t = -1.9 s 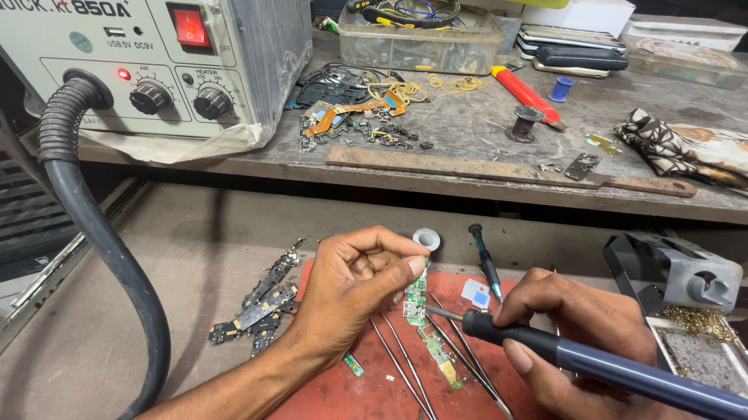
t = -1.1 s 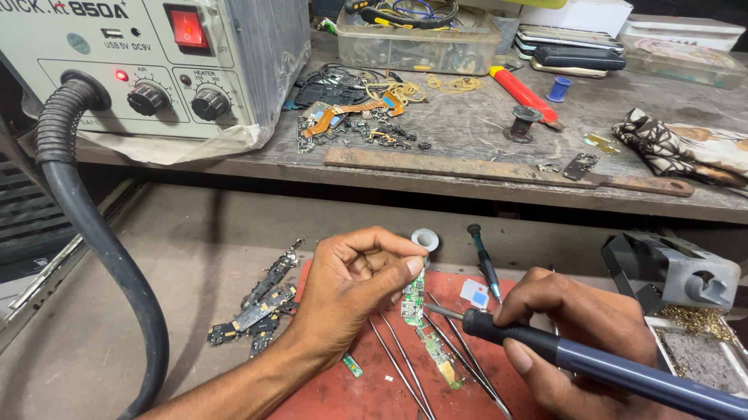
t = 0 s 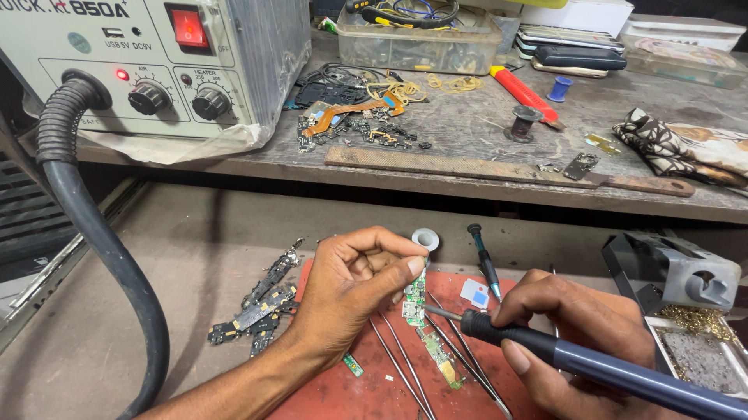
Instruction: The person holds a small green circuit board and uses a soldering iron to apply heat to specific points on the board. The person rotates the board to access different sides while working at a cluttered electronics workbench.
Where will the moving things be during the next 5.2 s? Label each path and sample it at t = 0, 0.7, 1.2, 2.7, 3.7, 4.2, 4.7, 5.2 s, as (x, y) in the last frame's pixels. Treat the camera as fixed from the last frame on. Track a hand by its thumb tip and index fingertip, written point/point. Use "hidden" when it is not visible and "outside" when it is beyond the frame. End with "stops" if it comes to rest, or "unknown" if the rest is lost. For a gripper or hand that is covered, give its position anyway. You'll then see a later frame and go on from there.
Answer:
small green circuit board: (414, 294) (417, 292) (423, 287) (417, 284) (422, 288) stops
left hand: (418, 268)/(423, 259) (415, 263)/(422, 256) (415, 260)/(431, 247) (413, 261)/(436, 247) (424, 266)/(430, 256) (419, 267)/(432, 248) stops
right hand: (506, 348)/(504, 319) (518, 349)/(512, 317) (540, 349)/(534, 313) (542, 352)/(535, 321) (537, 346)/(532, 315) (543, 345)/(534, 310) (535, 345)/(527, 314) (523, 348)/(523, 319)

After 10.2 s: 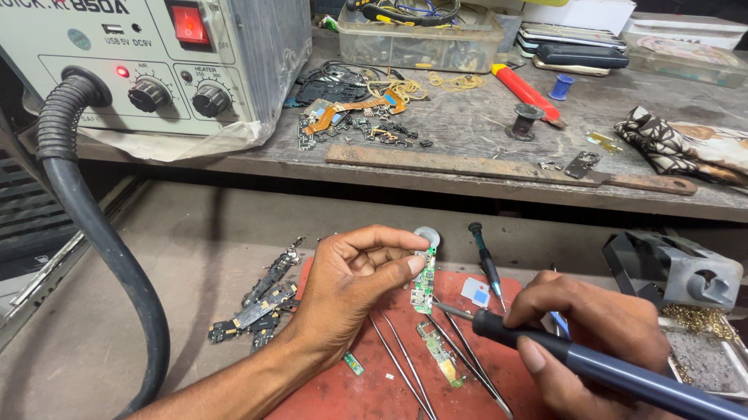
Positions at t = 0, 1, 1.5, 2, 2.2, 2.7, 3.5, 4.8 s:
small green circuit board: (424, 281) (427, 276) (435, 275) (441, 264) (440, 260) (441, 259) (442, 262) (444, 265)
blue soldering iron: (588, 363) (608, 285) (611, 262) (623, 243) (623, 241) (631, 245) (630, 248) (637, 251)
right hand: (528, 346)/(522, 317) (603, 254)/(570, 277) (601, 226)/(556, 241) (577, 228)/(563, 220) (576, 226)/(566, 217) (594, 225)/(583, 214) (602, 227)/(585, 231) (609, 220)/(599, 236)

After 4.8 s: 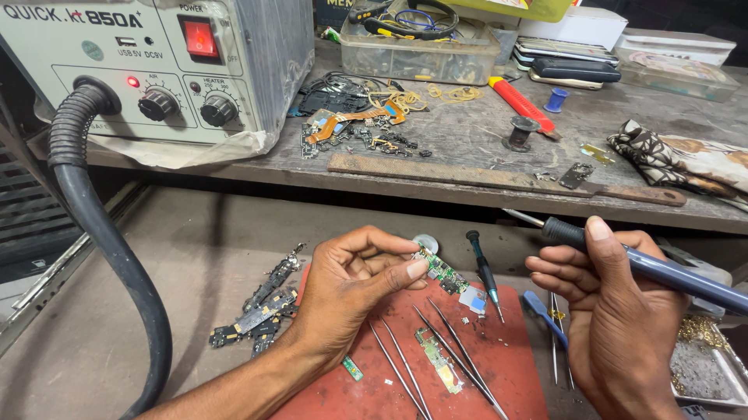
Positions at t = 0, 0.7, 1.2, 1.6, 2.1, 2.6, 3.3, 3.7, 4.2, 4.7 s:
blue soldering iron: (628, 258) (626, 270) (618, 270) (620, 269) (621, 272) (622, 277) (622, 276) (623, 278) (629, 289) (615, 301)
right hand: (600, 228)/(592, 243) (611, 251)/(582, 239) (585, 249)/(567, 243) (580, 245)/(565, 235) (579, 253)/(570, 236) (573, 266)/(567, 236) (571, 268)/(566, 235) (571, 269)/(565, 242) (589, 295)/(593, 263) (596, 317)/(585, 279)

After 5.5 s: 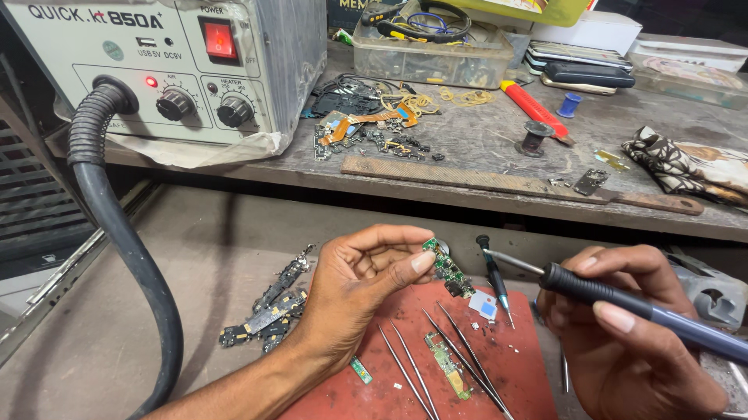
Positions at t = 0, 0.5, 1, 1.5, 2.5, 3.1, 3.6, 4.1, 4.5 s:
small green circuit board: (449, 268) (448, 272) (449, 270) (458, 279) (442, 294) (461, 283) (463, 266) (473, 282) (478, 292)
blue soldering iron: (621, 301) (620, 292) (619, 293) (619, 293) (612, 296) (603, 306) (618, 301) (619, 301) (611, 307)
left hand: (423, 263)/(430, 239) (422, 264)/(433, 237) (423, 264)/(433, 236) (435, 280)/(445, 248) (426, 273)/(438, 259) (431, 277)/(441, 261) (435, 279)/(441, 259) (443, 291)/(450, 276) (449, 303)/(460, 287)
right hand: (618, 316)/(592, 273) (632, 276)/(586, 275) (628, 277)/(583, 275) (625, 281)/(581, 272) (606, 284)/(570, 277) (523, 307)/(533, 259) (563, 271)/(544, 249) (529, 287)/(543, 241) (518, 294)/(525, 248)

